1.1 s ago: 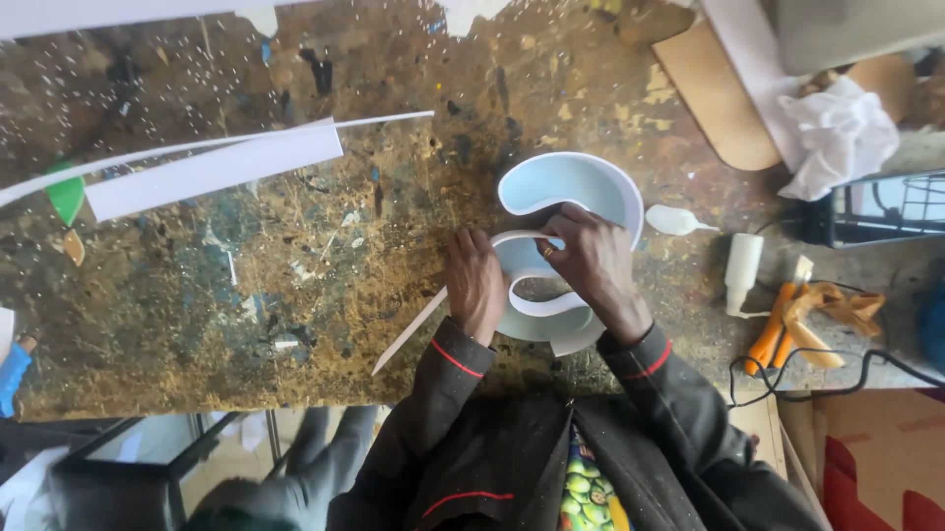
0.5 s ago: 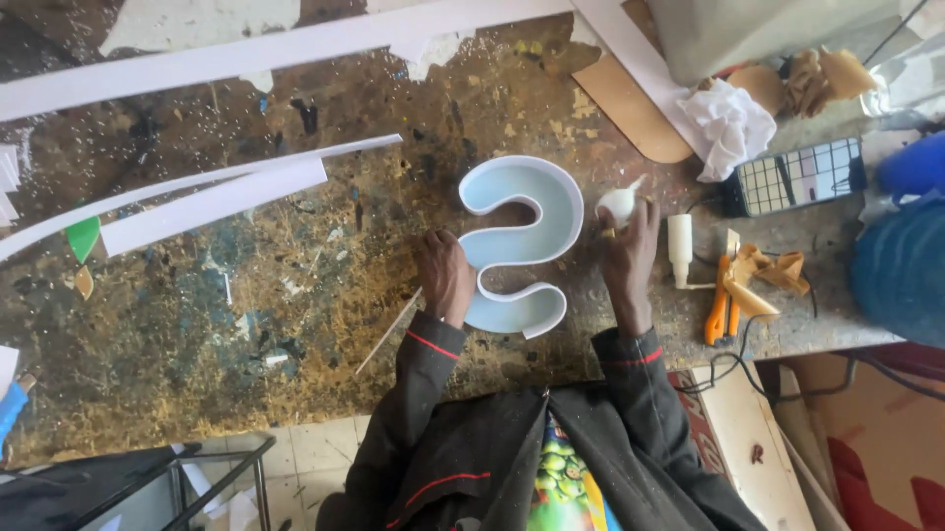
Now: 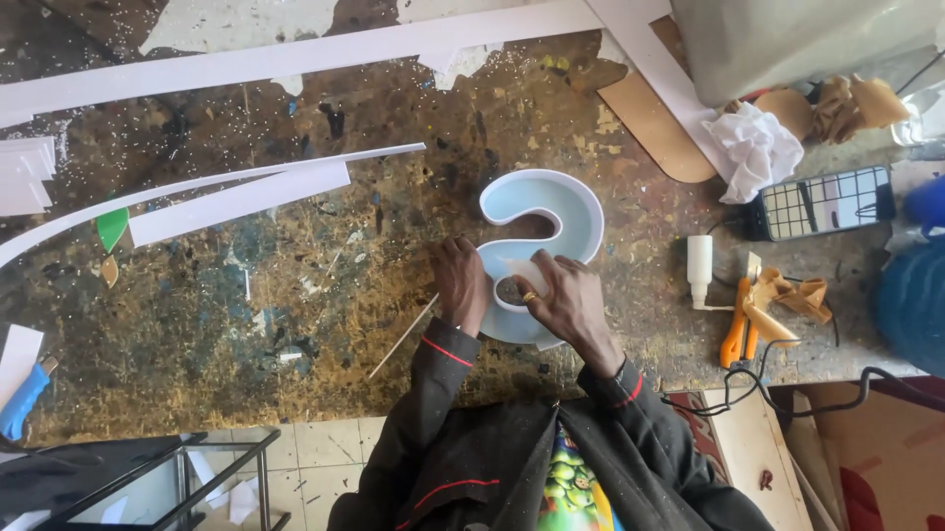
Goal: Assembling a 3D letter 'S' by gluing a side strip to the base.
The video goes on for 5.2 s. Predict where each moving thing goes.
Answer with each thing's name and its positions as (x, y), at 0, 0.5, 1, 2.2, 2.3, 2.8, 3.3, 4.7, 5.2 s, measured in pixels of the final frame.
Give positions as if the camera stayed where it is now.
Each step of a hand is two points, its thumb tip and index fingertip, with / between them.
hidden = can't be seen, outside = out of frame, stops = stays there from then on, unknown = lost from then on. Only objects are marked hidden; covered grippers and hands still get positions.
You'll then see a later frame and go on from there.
small white squeeze glue bottle: (530, 274) (522, 266) (533, 267) (560, 273) (565, 275) (636, 207) stops
white spray bottle with long nozzle: (700, 267) (700, 267) (700, 267) (700, 267) (700, 267) (700, 267) (694, 259) (535, 270) (539, 262)
right hand: (513, 282)/(534, 272) (504, 268)/(525, 261) (516, 269)/(537, 265) (544, 272)/(564, 268) (546, 276)/(565, 271) (626, 213)/(660, 188) (672, 263)/(706, 248) (513, 269)/(543, 276) (513, 260)/(540, 268)

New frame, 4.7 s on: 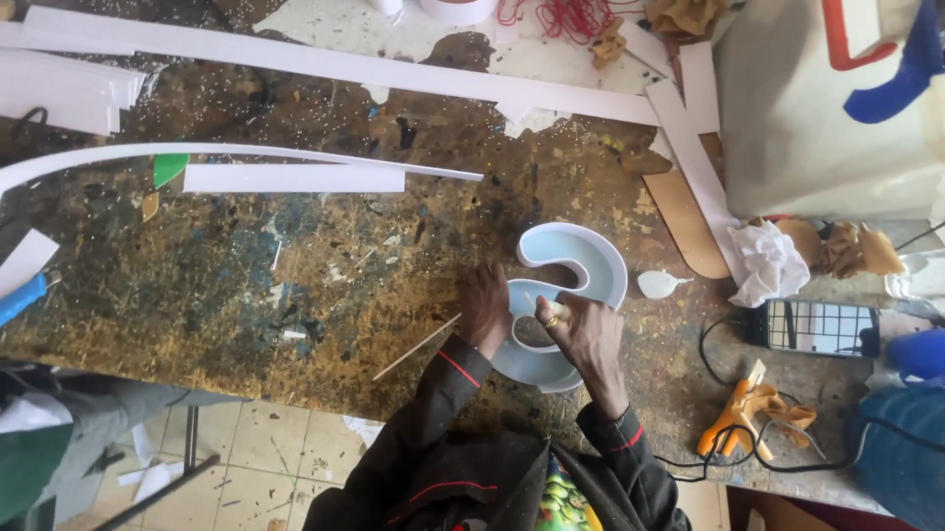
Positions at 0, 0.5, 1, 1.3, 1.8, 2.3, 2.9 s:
3D letter S with white side strip: (555, 299) (558, 302) (558, 303) (555, 304) (550, 301) (557, 326) (544, 345)
white spray bottle with long nozzle: (554, 313) (559, 306) (565, 310) (594, 324) (680, 363) stops
left hand: (490, 296)/(496, 281) (491, 300)/(496, 281) (490, 301)/(495, 282) (493, 299)/(495, 281) (492, 299)/(493, 279) (497, 282)/(502, 276) (512, 282)/(536, 271)
right hand: (537, 305)/(559, 320) (540, 297)/(559, 312) (546, 306)/(564, 315) (577, 317)/(591, 331) (637, 354)/(653, 362) (549, 392)/(550, 383) (520, 403)/(515, 388)

